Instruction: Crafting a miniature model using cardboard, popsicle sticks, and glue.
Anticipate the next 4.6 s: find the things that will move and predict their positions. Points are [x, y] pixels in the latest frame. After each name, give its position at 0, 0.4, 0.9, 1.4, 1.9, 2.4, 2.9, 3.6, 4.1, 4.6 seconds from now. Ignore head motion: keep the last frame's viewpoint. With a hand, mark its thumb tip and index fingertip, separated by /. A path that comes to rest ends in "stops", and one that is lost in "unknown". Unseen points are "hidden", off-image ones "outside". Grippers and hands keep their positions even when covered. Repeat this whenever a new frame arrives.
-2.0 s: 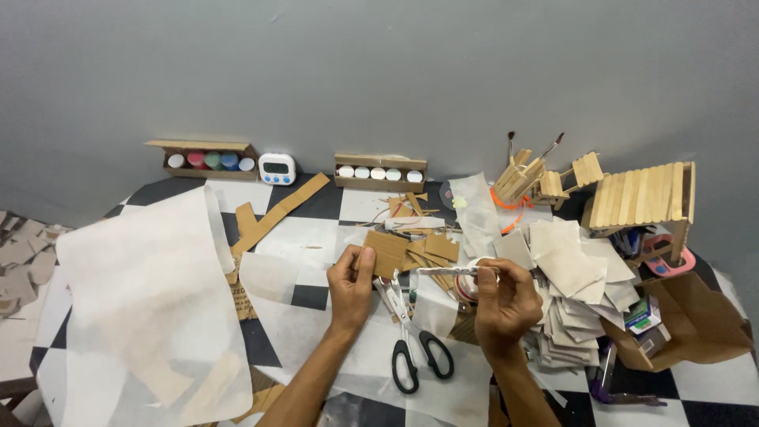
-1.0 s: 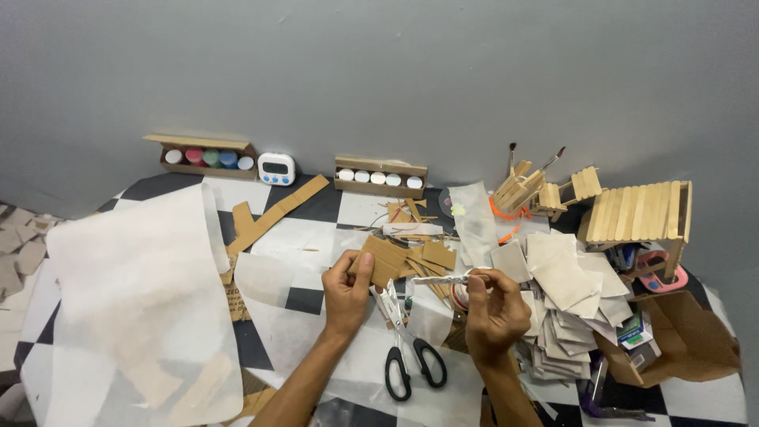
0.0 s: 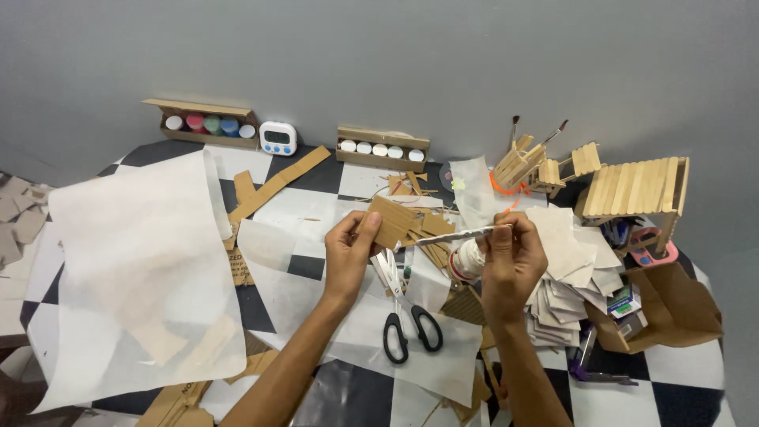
small brown cardboard square: [390, 223] [407, 210] [398, 224] [395, 225] [397, 226] [397, 226] [394, 226] [405, 234] [410, 240] [402, 234]
glue-coated popsicle stick: [454, 236] [451, 215] [440, 242] [437, 248] [438, 248] [453, 239] [499, 251] [513, 248] [525, 257] [513, 252]
left hand: [378, 213]/[384, 224] [397, 200]/[399, 213] [388, 215]/[390, 227] [385, 215]/[387, 228] [384, 216]/[387, 228] [388, 217]/[391, 230] [382, 216]/[385, 230] [396, 224]/[398, 238] [401, 229]/[402, 245] [392, 222]/[389, 243]
right hand: [504, 222]/[497, 225] [492, 198]/[486, 201] [479, 231]/[474, 234] [467, 239]/[463, 242] [469, 237]/[465, 242] [492, 237]/[489, 238] [543, 242]/[539, 244] [543, 241]/[541, 242] [563, 255]/[559, 258] [544, 249]/[534, 256]

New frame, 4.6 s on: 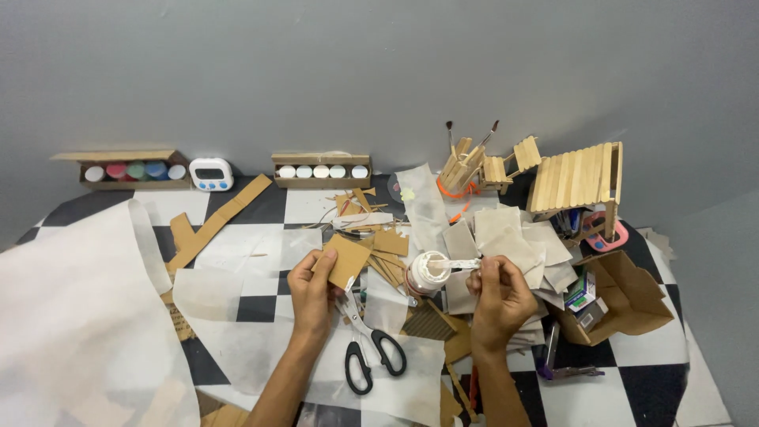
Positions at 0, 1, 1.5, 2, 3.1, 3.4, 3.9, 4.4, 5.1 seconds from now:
small brown cardboard square: [345, 261] [347, 256] [340, 259] [341, 264] [340, 263] [341, 262] [338, 262] [332, 257] [317, 256]
glue-coated popsicle stick: [460, 263] [395, 259] [396, 274] [391, 271] [398, 270] [398, 270] [403, 276] [378, 264] [379, 267]
left hand: [333, 251]/[333, 273] [335, 248]/[343, 255] [326, 251]/[334, 259] [327, 255]/[336, 263] [325, 256]/[335, 265] [325, 255]/[334, 266] [321, 255]/[331, 265] [313, 250]/[324, 261] [298, 247]/[311, 260]
right hand: [488, 257]/[480, 265] [434, 240]/[431, 242] [435, 265]/[433, 265] [428, 263]/[426, 263] [438, 260]/[435, 260] [437, 260]/[432, 262] [448, 262]/[439, 260] [418, 262]/[416, 263] [418, 264]/[415, 263]

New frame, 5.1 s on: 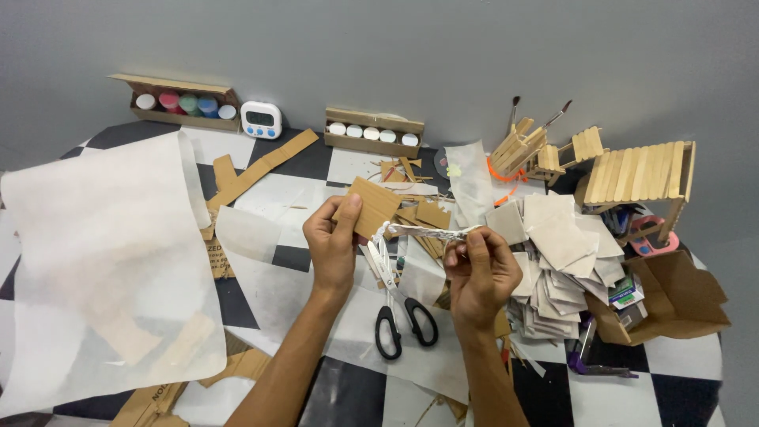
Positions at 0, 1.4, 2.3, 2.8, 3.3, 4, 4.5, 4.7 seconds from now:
left hand: [357, 196]/[366, 212] [366, 201]/[373, 213] [369, 203]/[374, 214] [371, 203]/[377, 216] [371, 204]/[376, 216] [367, 205]/[372, 216] [369, 207]/[372, 218] [361, 204]/[367, 217]

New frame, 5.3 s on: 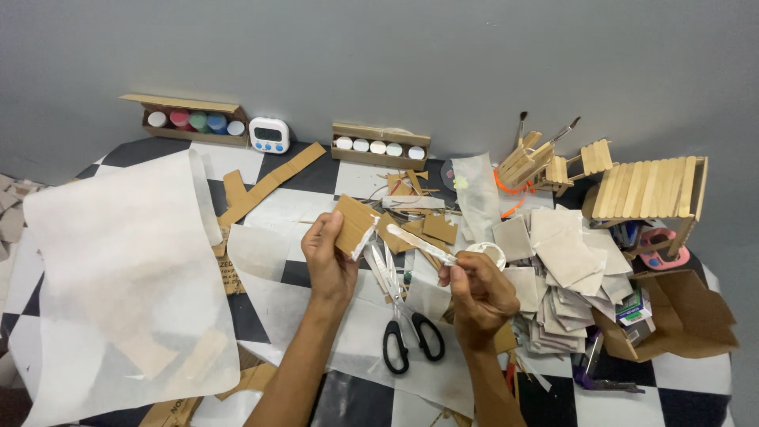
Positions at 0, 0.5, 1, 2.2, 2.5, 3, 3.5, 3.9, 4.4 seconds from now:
glue-coated popsicle stick: [423, 244] [421, 244] [419, 246] [429, 243] [417, 252] [422, 246] [425, 244] [414, 253] [394, 276]
left hand: [337, 214]/[345, 229] [353, 218]/[361, 232] [329, 210]/[336, 229] [355, 217]/[361, 230] [354, 217]/[359, 231] [354, 216]/[359, 232] [356, 218]/[360, 232] [353, 216]/[359, 230] [350, 214]/[356, 228]
right hand: [455, 265]/[457, 262] [459, 261]/[451, 256] [458, 258]/[453, 251] [468, 259]/[461, 252] [456, 263]/[449, 258] [460, 261]/[451, 257] [465, 261]/[455, 255] [455, 265]/[444, 260] [435, 276]/[426, 273]

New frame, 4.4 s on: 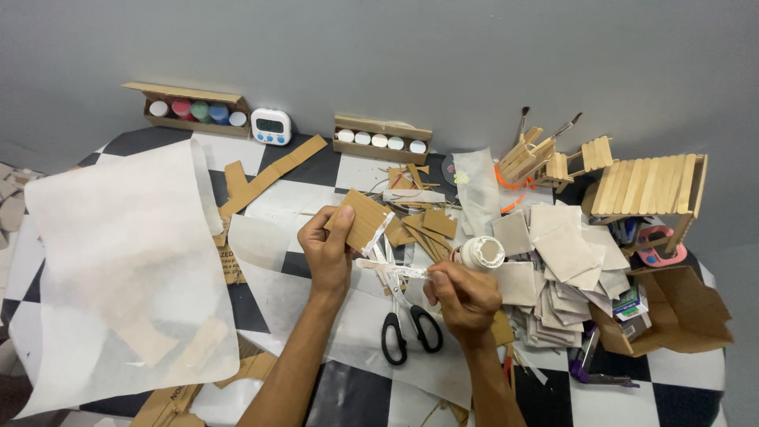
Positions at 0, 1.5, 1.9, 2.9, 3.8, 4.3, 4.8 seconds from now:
small brown cardboard square: [365, 221] [444, 239] [457, 243] [450, 234] [403, 197] [396, 205] [396, 207]
glue-coated popsicle stick: [395, 269] [499, 249] [502, 245] [556, 245] [463, 223] [449, 239] [450, 239]
left hand: [352, 207]/[357, 221] [443, 233]/[451, 235] [458, 237]/[466, 238] [448, 225]/[452, 224] [402, 208]/[400, 200] [394, 215]/[394, 209] [393, 217]/[393, 210]
right hand: [435, 269]/[426, 267] [509, 251]/[504, 246] [503, 243]/[501, 247] [609, 235]/[595, 237] [490, 239]/[495, 235] [481, 248]/[482, 245] [481, 249]/[482, 246]

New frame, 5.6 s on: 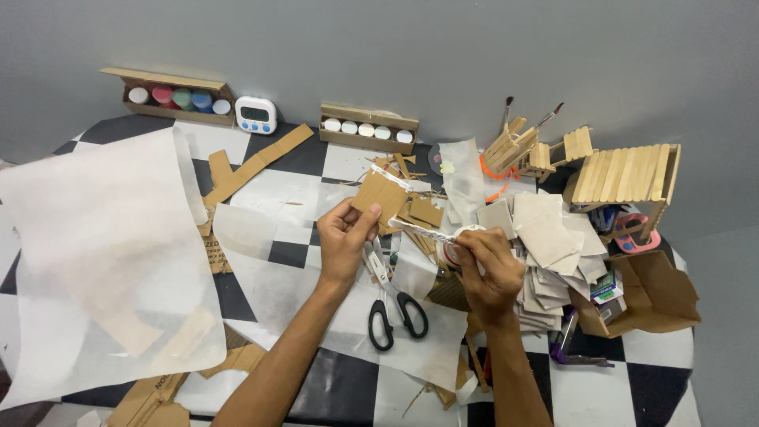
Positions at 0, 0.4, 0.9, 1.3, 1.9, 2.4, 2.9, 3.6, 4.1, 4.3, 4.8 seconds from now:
glue-coated popsicle stick: [426, 232] [424, 231] [428, 227] [429, 227] [428, 227] [443, 214] [434, 219] [442, 217] [426, 230] [441, 218] [431, 225]
right hand: [456, 241]/[457, 239] [451, 240]/[454, 240] [456, 237]/[457, 238] [456, 238]/[458, 237] [455, 238]/[458, 235] [471, 231]/[473, 227] [462, 233]/[463, 230] [472, 234]/[471, 228] [459, 242]/[459, 236] [469, 235]/[471, 231] [462, 239]/[463, 235]

